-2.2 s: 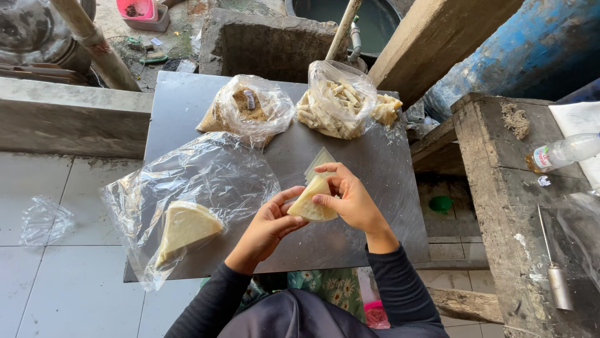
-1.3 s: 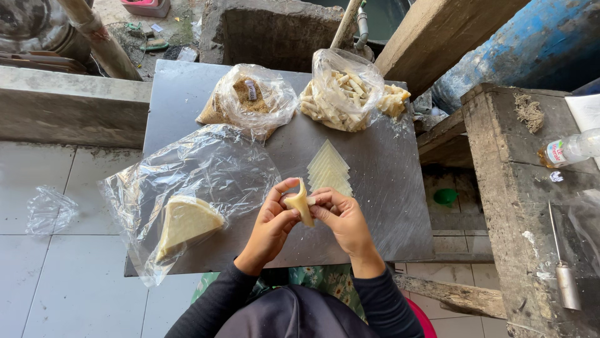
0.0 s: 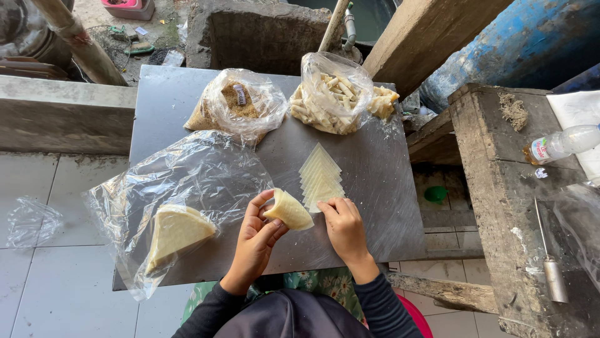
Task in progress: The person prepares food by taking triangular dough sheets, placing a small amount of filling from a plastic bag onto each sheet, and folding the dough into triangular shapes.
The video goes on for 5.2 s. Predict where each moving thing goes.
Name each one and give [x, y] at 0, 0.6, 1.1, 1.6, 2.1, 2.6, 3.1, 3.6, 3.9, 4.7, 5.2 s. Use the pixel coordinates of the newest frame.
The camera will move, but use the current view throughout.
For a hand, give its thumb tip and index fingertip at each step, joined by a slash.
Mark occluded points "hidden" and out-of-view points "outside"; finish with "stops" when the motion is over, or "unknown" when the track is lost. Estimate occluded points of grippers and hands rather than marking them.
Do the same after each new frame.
small stack of triangular dough sheets: [289, 210] [292, 210] [294, 211] [291, 207] [284, 209] [295, 208] [301, 210] [285, 212] stops
left hand: [277, 220]/[272, 192] [280, 220]/[276, 192] [296, 222]/[284, 195] [285, 217]/[273, 194] [283, 217]/[270, 194] [295, 219]/[282, 193] [301, 223]/[287, 194] [279, 214]/[268, 195] stops
right hand: [326, 210]/[320, 202] [323, 213]/[317, 201] [300, 229]/[305, 211] [338, 201]/[340, 197] [329, 220]/[324, 212] [324, 224]/[328, 207] [310, 223]/[312, 216] [347, 210]/[347, 201] [329, 223]/[325, 214] [331, 216]/[329, 210] [326, 223]/[321, 214]

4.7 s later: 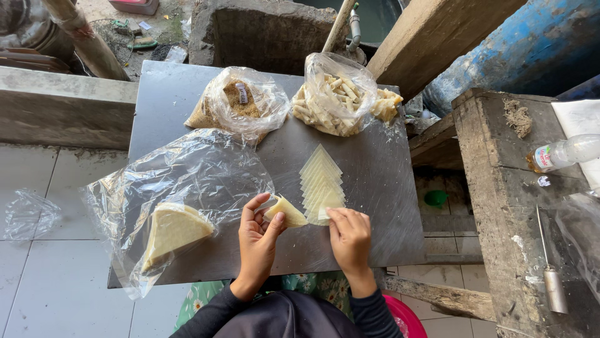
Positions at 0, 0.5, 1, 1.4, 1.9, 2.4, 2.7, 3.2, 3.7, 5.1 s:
small stack of triangular dough sheets: [286, 213] [288, 213] [290, 214] [290, 214] [292, 215] [305, 216] [304, 214] [289, 209] [297, 213] [295, 217]
thin triangular dough sheet: hidden hidden hidden hidden hidden hidden [336, 208] [330, 214] [329, 218] hidden
left hand: [280, 215]/[269, 196] [281, 216]/[271, 196] [285, 216]/[274, 195] [285, 217]/[274, 196] [286, 218]/[276, 197] [302, 226]/[293, 199] [295, 221]/[285, 197] [285, 217]/[274, 196] [291, 219]/[282, 196] [289, 219]/[276, 197]
right hand: [331, 218]/[330, 211] [326, 224]/[321, 215] [317, 227]/[318, 217] [325, 230]/[320, 220] [321, 231]/[317, 224] [307, 235]/[317, 214] [344, 215]/[343, 210] [333, 231]/[330, 220] [314, 242]/[321, 227] [332, 237]/[329, 226]

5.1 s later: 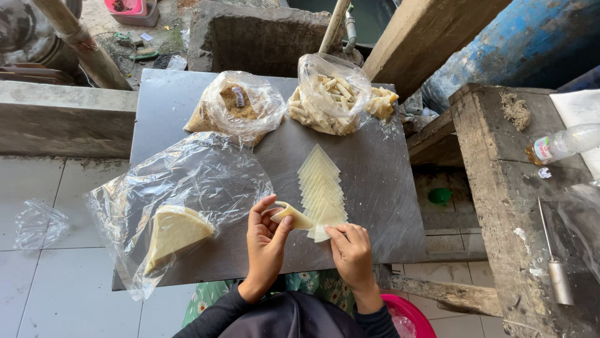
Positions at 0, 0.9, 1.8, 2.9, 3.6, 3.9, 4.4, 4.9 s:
small stack of triangular dough sheets: [293, 217] [309, 222] [309, 222] [295, 220] [314, 229] [298, 227] [288, 220] [291, 223]
left hand: [288, 219]/[275, 198] [309, 231]/[300, 204] [317, 239]/[298, 201] [296, 225]/[279, 202] [306, 233]/[298, 207] [289, 226]/[274, 201] [286, 223]/[271, 201] [290, 226]/[276, 203]
right hand: [332, 236]/[328, 225] [309, 246]/[321, 226] [323, 234]/[321, 228] [332, 246]/[327, 236] [318, 254]/[333, 224] [346, 229]/[345, 221] [325, 243]/[322, 238] [325, 243]/[321, 236]

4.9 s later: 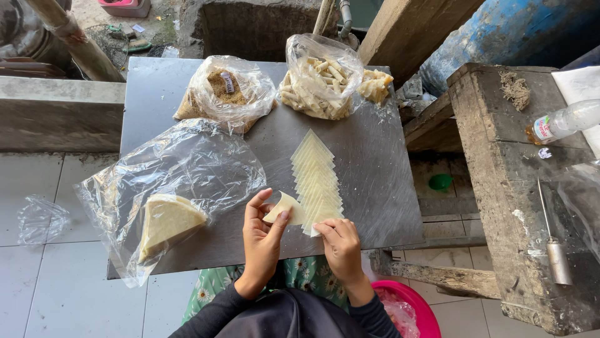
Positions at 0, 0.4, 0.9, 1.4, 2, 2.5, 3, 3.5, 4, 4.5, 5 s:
small stack of triangular dough sheets: [285, 210] [308, 220] [322, 226] [323, 232] [328, 233] stops
dab of pale filling: hidden hidden hidden hidden hidden hidden [336, 196] [324, 208] stops
left hand: [284, 214]/[270, 191] [301, 222]/[290, 195] [314, 232]/[308, 209] [319, 237]/[308, 209] [307, 226]/[291, 197] [308, 224]/[290, 194] [334, 238]/[297, 173] [333, 230]/[301, 168] stops
right hand: [321, 230]/[317, 224] [338, 231]/[333, 212] [330, 224]/[335, 214] [332, 224]/[338, 217] [368, 96]/[363, 91] [369, 99]/[364, 95] [364, 199]/[341, 200] [348, 212]/[325, 208] [383, 124]/[369, 112] [381, 110]/[374, 111] [339, 171]/[318, 171]

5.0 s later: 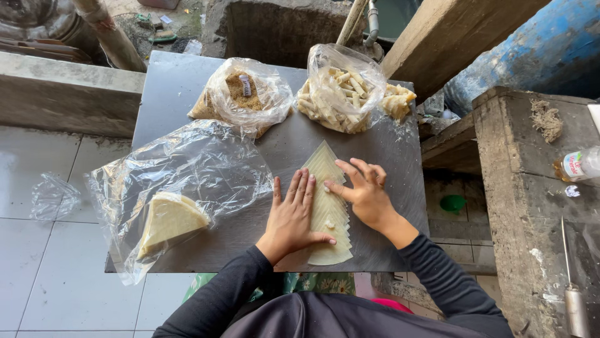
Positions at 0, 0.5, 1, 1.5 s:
right hand: [348, 187]/[326, 185] [352, 229]/[329, 226] [343, 225]/[321, 217] [343, 188]/[321, 180]

